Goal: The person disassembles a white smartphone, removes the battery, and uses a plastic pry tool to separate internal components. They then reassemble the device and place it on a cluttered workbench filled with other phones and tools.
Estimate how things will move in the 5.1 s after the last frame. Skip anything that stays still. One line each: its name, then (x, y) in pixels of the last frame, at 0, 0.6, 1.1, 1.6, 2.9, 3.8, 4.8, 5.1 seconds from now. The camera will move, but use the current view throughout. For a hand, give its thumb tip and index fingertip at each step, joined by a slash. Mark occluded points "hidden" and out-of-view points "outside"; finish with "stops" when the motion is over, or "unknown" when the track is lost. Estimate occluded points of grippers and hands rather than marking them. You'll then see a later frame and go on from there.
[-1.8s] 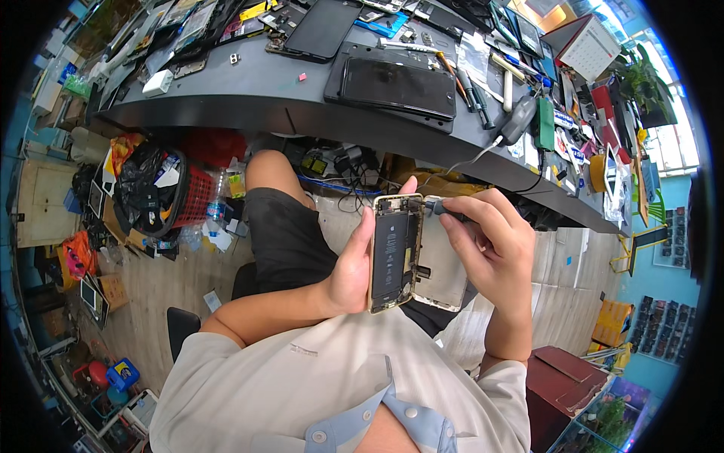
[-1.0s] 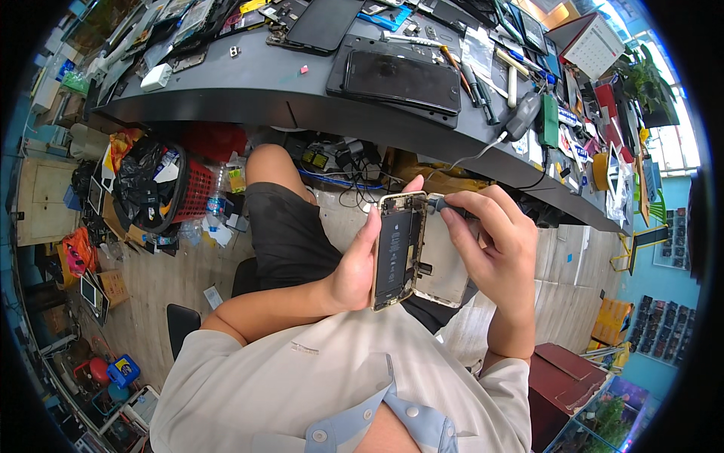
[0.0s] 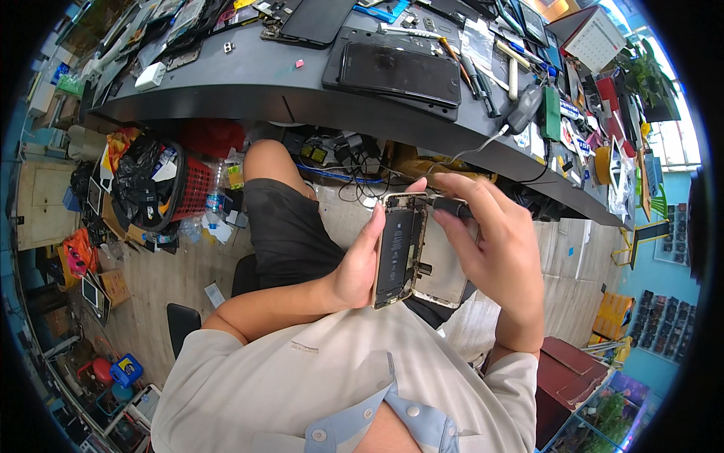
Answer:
opened white smartphone: (414, 250) (416, 249) (417, 247) (414, 244) (397, 211) (411, 240) (418, 242) (417, 243)
dark-handled precision screwdriver: (452, 207) (455, 207) (457, 208) (459, 210) (436, 277) (498, 78) (491, 79) (491, 79)
dark-handled precision screwdriver: (486, 95) (486, 95) (486, 95) (486, 95) (486, 95) (486, 95) (529, 179) (462, 207)
left hand: (376, 198)/(425, 179) (375, 195)/(420, 176) (375, 193)/(421, 176) (371, 187)/(417, 171) (321, 162)/(383, 138) (350, 187)/(404, 164) (362, 183)/(426, 176) (360, 188)/(421, 180)
right hand: (439, 214)/(440, 181) (446, 217)/(449, 188) (447, 219)/(452, 190) (455, 219)/(457, 193) (440, 287)/(446, 272) (491, 71)/(497, 68) (508, 178)/(517, 154) (464, 218)/(470, 202)

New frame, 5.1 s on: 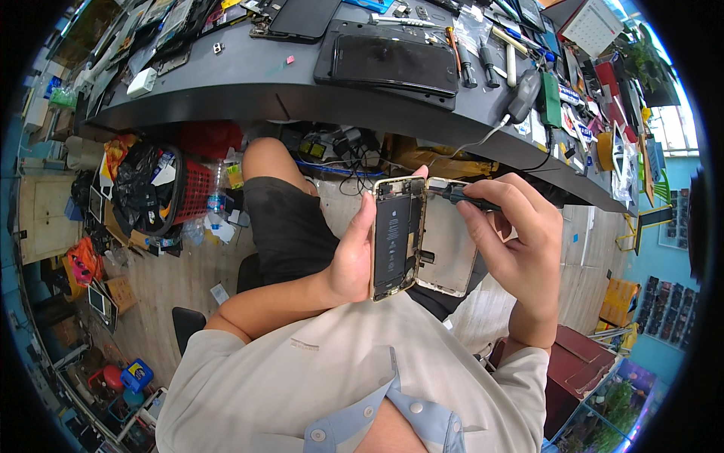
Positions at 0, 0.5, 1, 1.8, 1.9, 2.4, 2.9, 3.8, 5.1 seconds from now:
right hand: (466, 210)/(471, 193) (459, 204)/(466, 193) (451, 201)/(457, 195) (449, 214)/(451, 180) (451, 219)/(452, 184) (449, 212)/(451, 186) (454, 213)/(454, 185) (462, 214)/(459, 194) (452, 211)/(455, 186)

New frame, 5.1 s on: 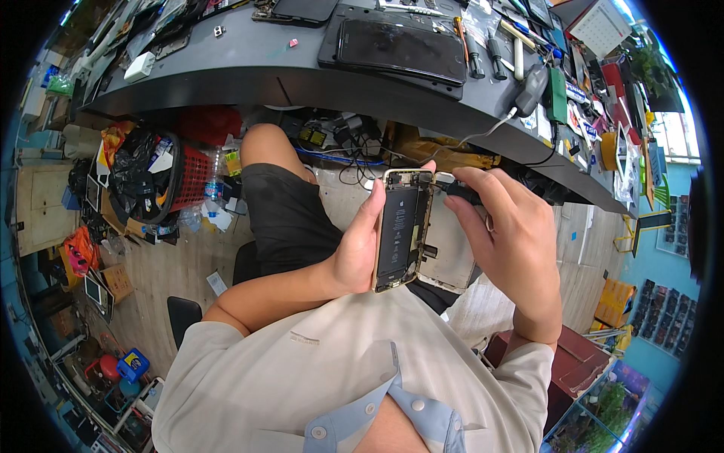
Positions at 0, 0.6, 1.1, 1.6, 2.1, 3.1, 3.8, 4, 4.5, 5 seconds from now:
right hand: (456, 202)/(461, 177) (463, 206)/(461, 178) (461, 205)/(462, 184) (462, 203)/(466, 185) (459, 200)/(466, 184) (457, 211)/(466, 198) (456, 205)/(466, 188) (458, 203)/(468, 188) (455, 205)/(463, 192) (450, 210)/(455, 195)

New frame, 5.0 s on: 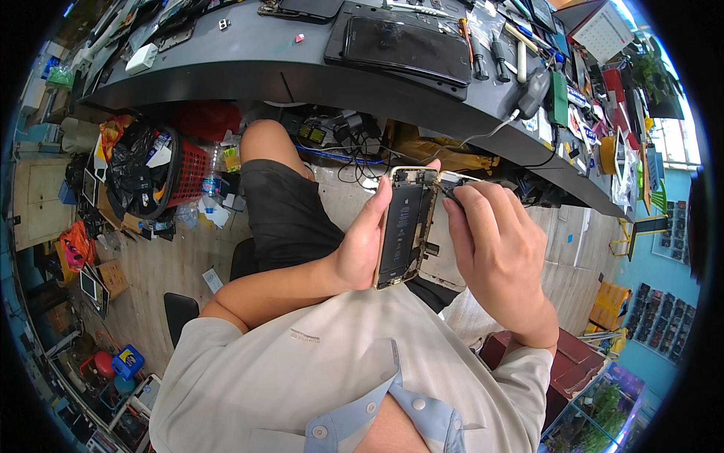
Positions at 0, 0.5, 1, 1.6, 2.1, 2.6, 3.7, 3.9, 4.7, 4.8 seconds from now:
dark-handled precision screwdriver: (456, 198) (457, 200) (496, 201) (563, 156) (525, 74) (498, 66) (492, 56) stops
left hand: (380, 170)/(434, 161) (383, 168)/(436, 162) (377, 169)/(435, 166) (376, 173)/(435, 171) (359, 173)/(423, 171) (360, 170)/(419, 170) (367, 169)/(421, 168) (368, 168)/(423, 169) (370, 173)/(429, 174) (370, 174)/(429, 174)
right hand: (452, 209)/(458, 194) (456, 211)/(462, 198) (491, 209)/(503, 193) (547, 151)/(544, 134) (519, 91)/(515, 67) (491, 72)/(495, 70) (588, 111)/(589, 114) (593, 116)/(592, 120) (593, 119)/(597, 121) (595, 123)/(599, 123)

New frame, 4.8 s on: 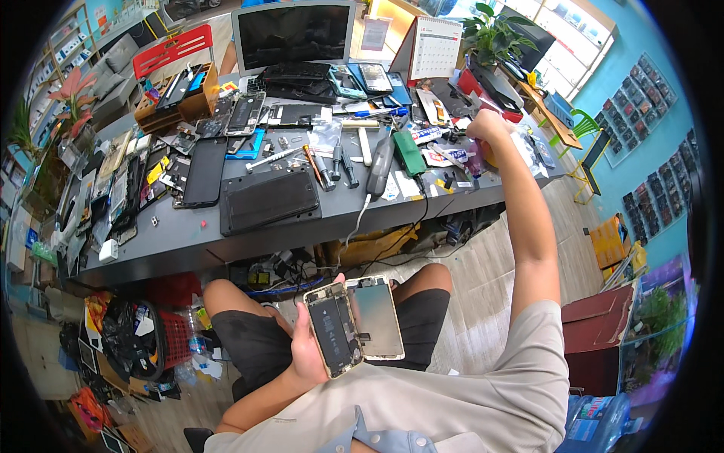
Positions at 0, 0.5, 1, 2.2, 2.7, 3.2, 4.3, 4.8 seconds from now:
thin metal tweezers: hidden (481, 91) (425, 258) (366, 293) stops
left hand: (291, 299)/(339, 277) (301, 296)/(345, 274) (305, 300)/(354, 278) (324, 304)/(365, 282) (330, 304)/(369, 282) stops
right hand: (473, 132)/(478, 128) (476, 85)/(481, 83) (425, 264)/(416, 244) (386, 303)/(368, 295) (391, 303)/(370, 297) (393, 302)/(369, 295) (377, 299)/(370, 293) (378, 301)/(368, 296)

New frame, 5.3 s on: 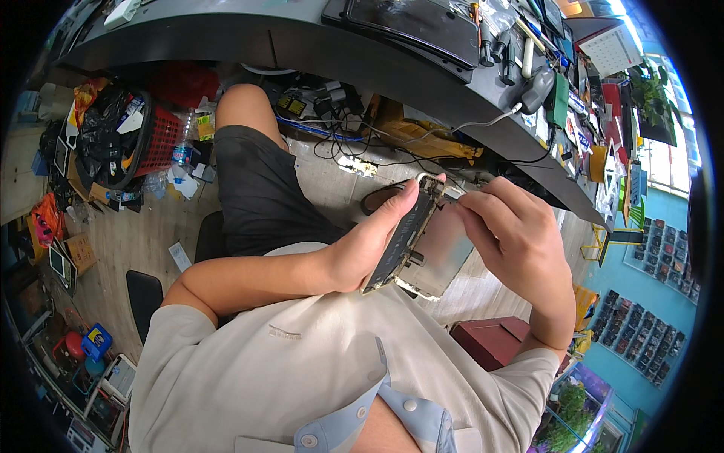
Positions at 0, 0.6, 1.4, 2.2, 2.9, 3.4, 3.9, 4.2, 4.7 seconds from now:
opened white smartphone: (419, 236) (418, 207) (419, 210) (428, 235) (419, 239) (414, 278) (414, 284) (422, 283) (424, 284)
thin metal tweezers: (455, 198) (420, 268) (419, 270) (508, 204) (442, 191) (522, 224) (475, 245) (472, 250) (476, 242)
left hand: (406, 175)/(448, 181) (354, 129)/(431, 139) (353, 133)/(433, 143) (382, 156)/(444, 166) (373, 171)/(440, 201) (408, 220)/(444, 235) (407, 231)/(435, 250) (414, 230)/(440, 254) (418, 235)/(438, 254)
right hand: (466, 215)/(466, 204) (438, 286)/(430, 265) (439, 289)/(433, 269) (504, 218)/(514, 203) (447, 198)/(455, 190) (503, 218)/(510, 214) (469, 236)/(474, 241) (472, 239)/(474, 248) (471, 230)/(473, 235)

